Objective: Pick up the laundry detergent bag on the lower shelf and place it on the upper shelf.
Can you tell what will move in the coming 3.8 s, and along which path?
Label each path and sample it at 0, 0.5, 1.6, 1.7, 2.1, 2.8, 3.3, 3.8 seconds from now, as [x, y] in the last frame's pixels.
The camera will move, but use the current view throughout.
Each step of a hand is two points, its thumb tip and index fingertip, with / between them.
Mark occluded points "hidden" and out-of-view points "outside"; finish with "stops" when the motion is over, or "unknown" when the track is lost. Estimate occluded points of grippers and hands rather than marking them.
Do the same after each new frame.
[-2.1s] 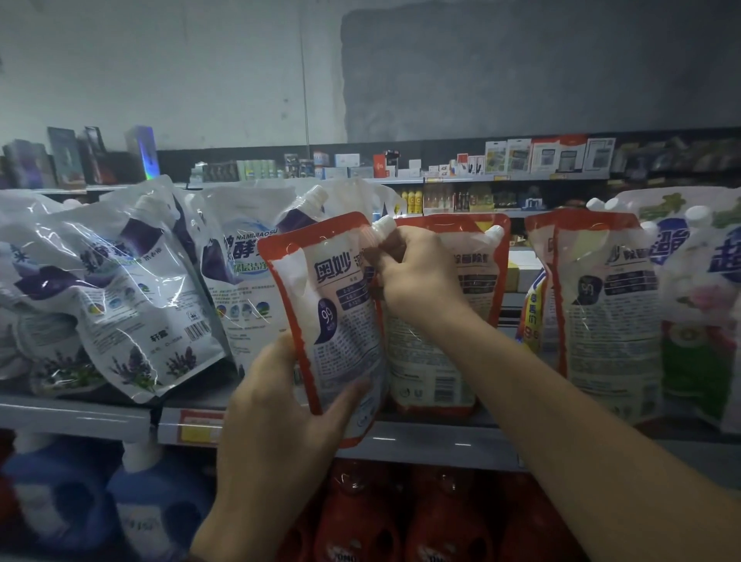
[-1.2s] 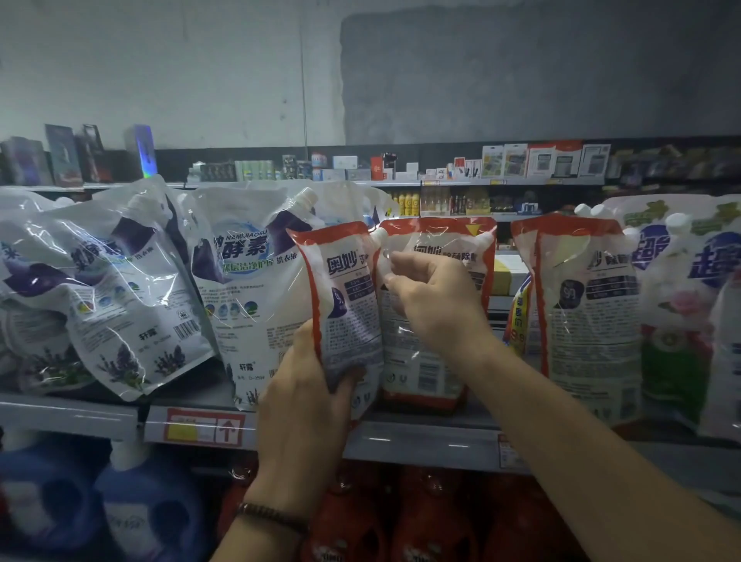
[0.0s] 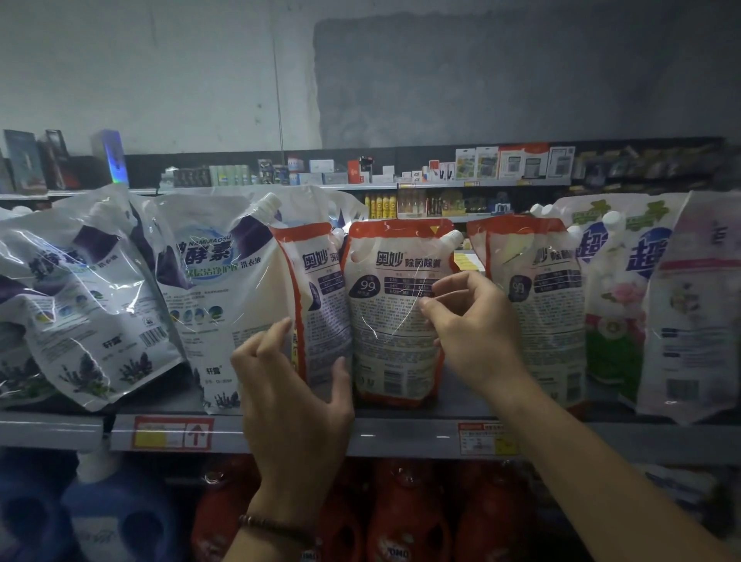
cream detergent pouch with orange border: [397, 311] [397, 311] [403, 316] [403, 316] [420, 309] [490, 372] [577, 432] [610, 496]
left hand: [340, 365]/[286, 326] [421, 375]/[378, 317] [434, 410]/[385, 334] [434, 410]/[388, 335] [443, 401]/[385, 321] [423, 364]/[431, 347] [523, 427]/[514, 425] [560, 488]/[562, 486]
right hand: [423, 296]/[434, 290] [424, 323]/[456, 300] [443, 290]/[437, 306] [446, 288]/[440, 304] [468, 265]/[457, 272] [559, 308]/[547, 298] [677, 389]/[672, 380] [698, 466]/[693, 458]

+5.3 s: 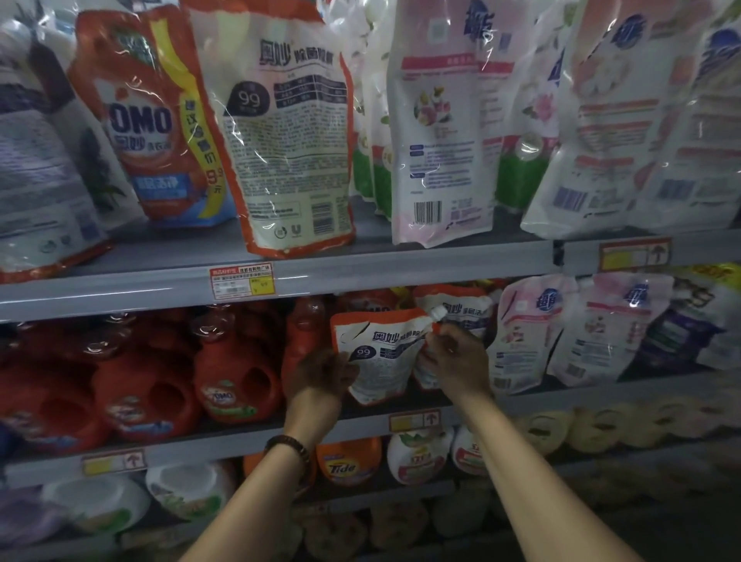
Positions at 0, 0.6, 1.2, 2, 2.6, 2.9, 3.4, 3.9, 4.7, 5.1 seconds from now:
white and blue detergent pouch with orange border: [457, 324] [457, 324] [457, 324] [447, 338] [449, 346] [455, 347] [480, 381] [459, 394] [251, 298] [100, 182]
left hand: [337, 364]/[340, 363] [349, 356]/[347, 358] [357, 363]/[350, 362] [421, 374]/[426, 350] [429, 376]/[430, 337] [431, 372]/[429, 344] unknown
right hand: [434, 336]/[437, 355] [425, 336]/[419, 348] [426, 341]/[417, 336] [477, 310]/[474, 305] [478, 320]/[477, 328] [488, 328]/[490, 341] [505, 327]/[511, 335] [481, 319]/[498, 334] [258, 159]/[282, 175] [102, 4]/[129, 18]

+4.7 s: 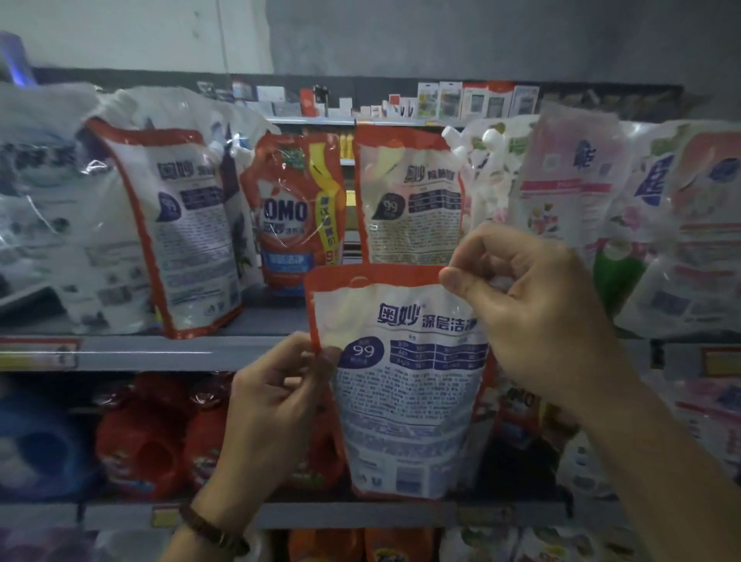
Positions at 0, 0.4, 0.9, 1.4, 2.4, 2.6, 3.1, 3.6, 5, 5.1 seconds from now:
white and blue detergent pouch with orange border: [402, 380] [306, 278] [270, 218] [288, 234] [286, 234] [279, 232] stops
cream detergent pouch with orange border: [411, 203] [411, 203] [411, 203] [411, 203] [411, 203] [411, 203] [411, 203] [412, 237] [415, 253] [431, 265]
left hand: [333, 350]/[345, 359] [229, 249]/[235, 265] [190, 187]/[198, 204] [224, 209]/[234, 219] [252, 227]/[198, 190] [289, 236]/[266, 214] [371, 239]/[363, 231] [400, 234]/[386, 238] [363, 254]/[377, 256] [377, 265]/[394, 264]
right hand: [437, 271]/[457, 286] [344, 162]/[359, 171] [292, 97]/[300, 105] [302, 124]/[308, 128] [342, 108]/[343, 100] [388, 110]/[401, 89] [450, 180]/[461, 147] [442, 225]/[449, 210] [488, 222]/[487, 238] [505, 234]/[505, 248]

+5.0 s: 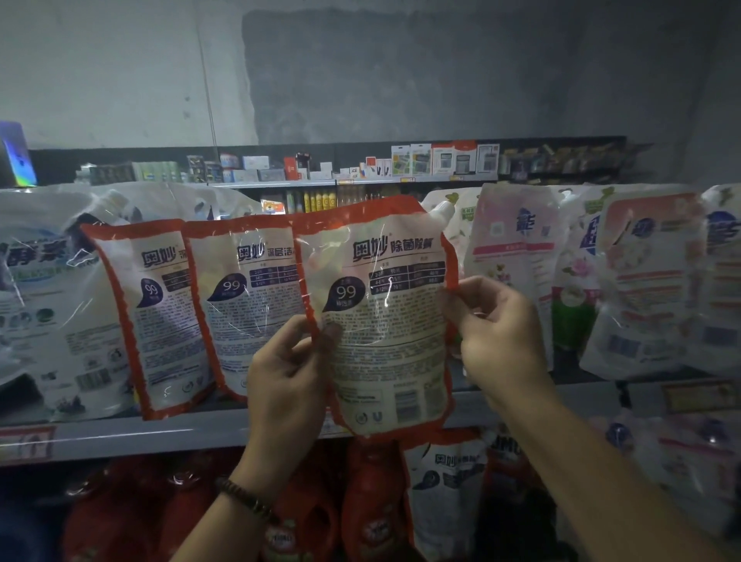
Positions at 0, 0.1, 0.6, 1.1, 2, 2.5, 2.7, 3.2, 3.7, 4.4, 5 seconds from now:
cream detergent pouch with orange border: [380, 319] [395, 330] [470, 418] [515, 490] [520, 503] [511, 492] [513, 494] [512, 484] [509, 480] [519, 472] [519, 472]
left hand: [329, 326]/[342, 326] [342, 336]/[357, 334] [421, 423]/[431, 437] [473, 492]/[480, 495] [484, 524]/[496, 524] [487, 516]/[495, 505] [495, 517]/[498, 511] [490, 510]/[500, 513] [499, 501]/[493, 493] [539, 532]/[520, 523] [595, 511]/[600, 515]
right hand: [440, 288]/[441, 302] [456, 299]/[457, 311] [539, 393]/[540, 402] [575, 468]/[581, 470] [573, 486]/[570, 493] [555, 471]/[547, 470] [556, 458]/[540, 454] [536, 480]/[532, 448] [528, 520]/[528, 483] [567, 505]/[568, 489] [639, 503]/[642, 491]

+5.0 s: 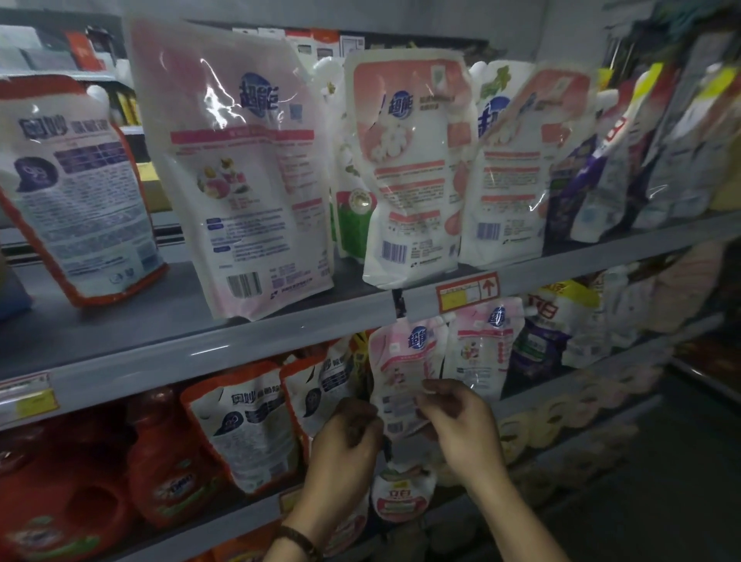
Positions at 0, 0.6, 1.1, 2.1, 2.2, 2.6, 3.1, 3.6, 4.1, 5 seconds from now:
pink and white detergent pouch: [405, 373] [429, 370] [430, 370] [419, 381] [416, 382] [424, 408] [401, 399] [291, 371] [96, 278] outside
left hand: [377, 416]/[380, 419] [390, 376]/[368, 352] [389, 371]/[379, 366] [378, 372]/[378, 358] [374, 371]/[379, 364] [381, 383]/[395, 380] [350, 377]/[361, 377] [189, 351]/[213, 354] outside outside
right hand: [418, 398]/[421, 387] [457, 378]/[457, 371] [462, 382]/[460, 375] [453, 380]/[454, 366] [451, 382]/[452, 361] [450, 373]/[440, 372] [433, 356]/[424, 343] [363, 283]/[359, 302] [212, 171]/[198, 192] [109, 101]/[93, 122]

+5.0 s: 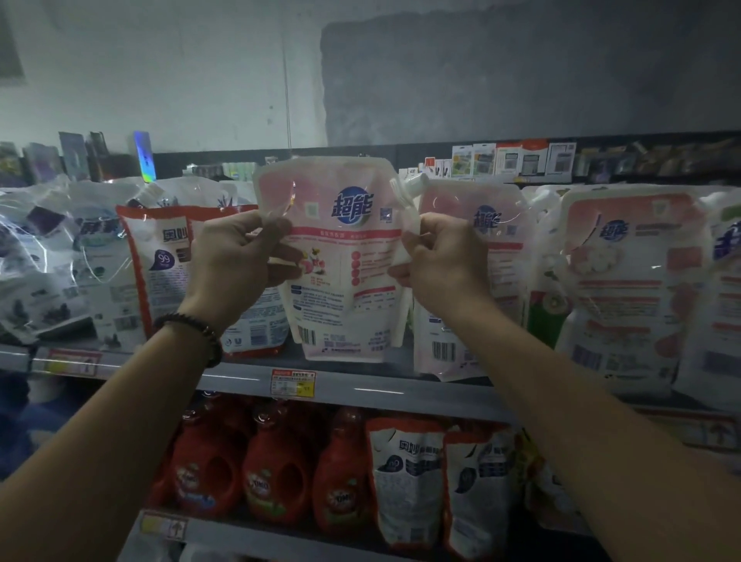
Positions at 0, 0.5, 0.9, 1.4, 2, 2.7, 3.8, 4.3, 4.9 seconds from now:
pink and white detergent pouch: [342, 257] [341, 273] stops
peach and white detergent pouch: [628, 292] [628, 292] [628, 292] [628, 292] [628, 292] [628, 292] [614, 286] [619, 312] [627, 423]
left hand: [287, 219]/[295, 230] [296, 240]/[301, 248] [308, 253]/[300, 250] [329, 263]/[322, 251] [473, 251]/[461, 258] [590, 268]/[556, 255] [569, 248]/[576, 248] [568, 267]/[577, 260] [573, 387]/[577, 380]
right hand: [407, 229]/[396, 239] [398, 266]/[389, 261] [394, 250]/[396, 242] [409, 260]/[407, 257] [513, 260]/[520, 257] [671, 269]/[690, 251] [687, 293]/[704, 274] [714, 280]/[732, 273] [721, 390]/[726, 377]

